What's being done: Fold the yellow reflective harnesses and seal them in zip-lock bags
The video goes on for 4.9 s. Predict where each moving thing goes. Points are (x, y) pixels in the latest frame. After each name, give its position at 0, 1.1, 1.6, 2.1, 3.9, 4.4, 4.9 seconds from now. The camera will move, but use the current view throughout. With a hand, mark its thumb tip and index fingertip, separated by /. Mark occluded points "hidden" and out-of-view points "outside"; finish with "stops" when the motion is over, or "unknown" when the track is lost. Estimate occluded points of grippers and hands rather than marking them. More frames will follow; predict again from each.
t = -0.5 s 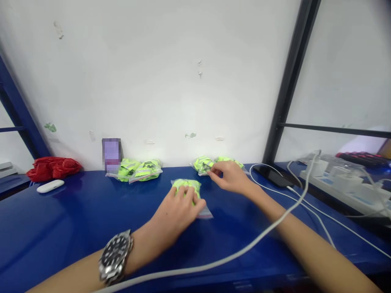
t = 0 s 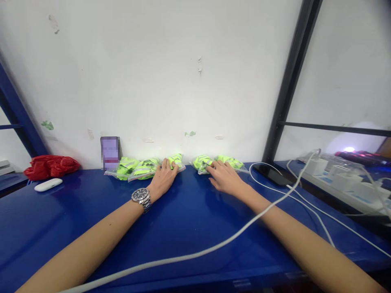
yellow reflective harness with black buckle: (203, 164) (208, 165) (198, 174) (198, 176) stops
clear zip-lock bag: (202, 166) (206, 167) (199, 182) (198, 184) (193, 184) stops
left hand: (173, 171)/(175, 165) (173, 173)/(176, 165) (197, 183)/(195, 191) (196, 188)/(196, 198) unknown
right hand: (211, 178)/(209, 173) (209, 176)/(207, 178) (198, 185)/(196, 189) (197, 186)/(196, 190) (202, 181)/(204, 185) (200, 183)/(204, 187) (209, 168)/(206, 165)

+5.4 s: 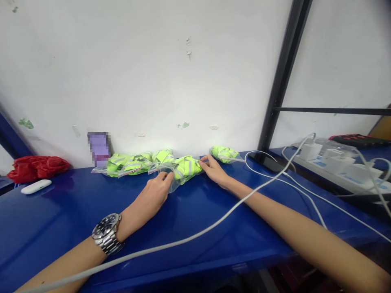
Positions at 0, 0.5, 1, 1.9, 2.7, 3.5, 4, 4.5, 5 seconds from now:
yellow reflective harness with black buckle: (186, 168) (186, 170) (186, 168) hidden (152, 188) (157, 189) (145, 158) (176, 157) (177, 156)
clear zip-lock bag: (180, 172) (181, 173) (182, 170) (197, 157) (184, 163) (200, 164) stops
left hand: (168, 183)/(175, 179) (180, 183)/(172, 180) (173, 180)/(172, 181) unknown
right hand: (199, 162)/(200, 162) (200, 158)/(204, 166) (206, 156)/(206, 161) (219, 136)/(217, 140) (187, 176)/(182, 171) (182, 197)/(175, 188) (193, 178)/(198, 184) (183, 178)/(180, 174) (188, 165)/(191, 157)

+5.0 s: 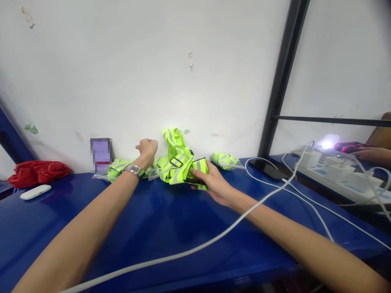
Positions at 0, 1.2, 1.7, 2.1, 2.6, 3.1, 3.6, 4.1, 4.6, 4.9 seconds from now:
yellow reflective harness with black buckle: (180, 163) (180, 174) (179, 175) (180, 175) (182, 173) stops
right hand: (190, 172)/(193, 164) (197, 196)/(196, 197) (189, 209)/(187, 198) (188, 207)/(187, 196) (188, 203)/(185, 193) (190, 201)/(188, 197) (193, 203)/(192, 198) (195, 199)/(190, 190) (204, 189)/(199, 182) (200, 197)/(194, 186)

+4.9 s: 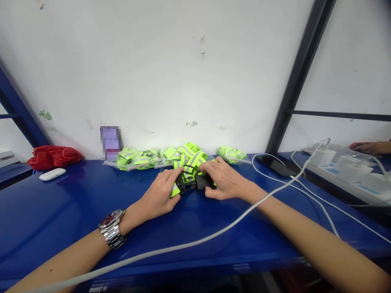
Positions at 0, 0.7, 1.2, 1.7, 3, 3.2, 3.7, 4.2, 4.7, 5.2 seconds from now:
yellow reflective harness with black buckle: (191, 164) (192, 165) (192, 167) (193, 167) (199, 167) (198, 169) (201, 158) (200, 158) (195, 165) (195, 168)
left hand: (175, 192)/(185, 169) (174, 194)/(189, 172) (181, 197)/(193, 171) (183, 195)/(194, 170) (184, 188)/(193, 171) (208, 212)/(209, 207) (204, 150)/(206, 151) (193, 148)/(192, 149) (187, 166)/(182, 161) (180, 178)/(182, 176)
right hand: (207, 187)/(201, 176) (207, 191)/(191, 173) (194, 191)/(192, 161) (204, 165)/(201, 160) (204, 162)/(200, 161) (210, 153)/(205, 157) (213, 151)/(211, 151) (208, 158)/(203, 156) (204, 163)/(204, 166) (205, 172)/(202, 182)

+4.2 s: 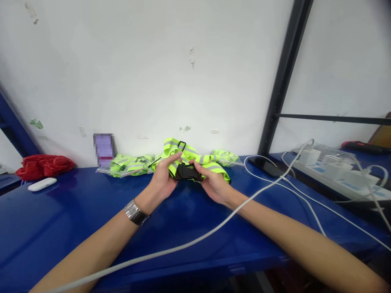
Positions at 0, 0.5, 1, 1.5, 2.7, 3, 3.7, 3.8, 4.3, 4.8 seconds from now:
yellow reflective harness with black buckle: (189, 163) (186, 170) (187, 173) (192, 176) (194, 176) (194, 176) (189, 174) (189, 173) (191, 173) (192, 175)
left hand: (183, 154)/(182, 154) (179, 171)/(174, 167) (172, 183)/(174, 181) (172, 195)/(177, 194) (184, 204)/(181, 191) (182, 204)/(181, 196) (179, 202)/(181, 208) (177, 202)/(180, 207) (180, 203)/(186, 204) (176, 205)/(188, 197)
right hand: (197, 163)/(193, 161) (194, 167)/(195, 171) (197, 176)/(195, 186) (199, 191)/(196, 192) (191, 188)/(192, 193) (190, 188)/(191, 192) (173, 194)/(181, 194) (171, 197)/(181, 194) (179, 188)/(184, 194) (197, 192)/(199, 194)

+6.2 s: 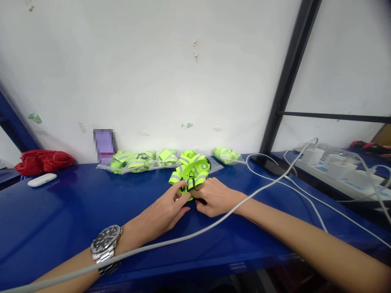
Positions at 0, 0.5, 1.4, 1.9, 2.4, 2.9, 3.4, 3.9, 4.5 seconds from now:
yellow reflective harness with black buckle: (192, 173) (190, 175) (188, 178) (189, 181) (188, 180) (187, 178) (185, 183) (181, 187) (182, 185)
left hand: (186, 207)/(194, 197) (185, 205)/(187, 192) (178, 196)/(174, 201) (181, 185)/(181, 190) unknown
right hand: (198, 202)/(200, 202) (200, 202)/(194, 199) (191, 195)/(189, 196) (191, 192)/(188, 190) (188, 210)/(186, 191) (191, 202)/(189, 196) (190, 198)/(192, 202) (189, 189)/(192, 194) (190, 206)/(191, 192)

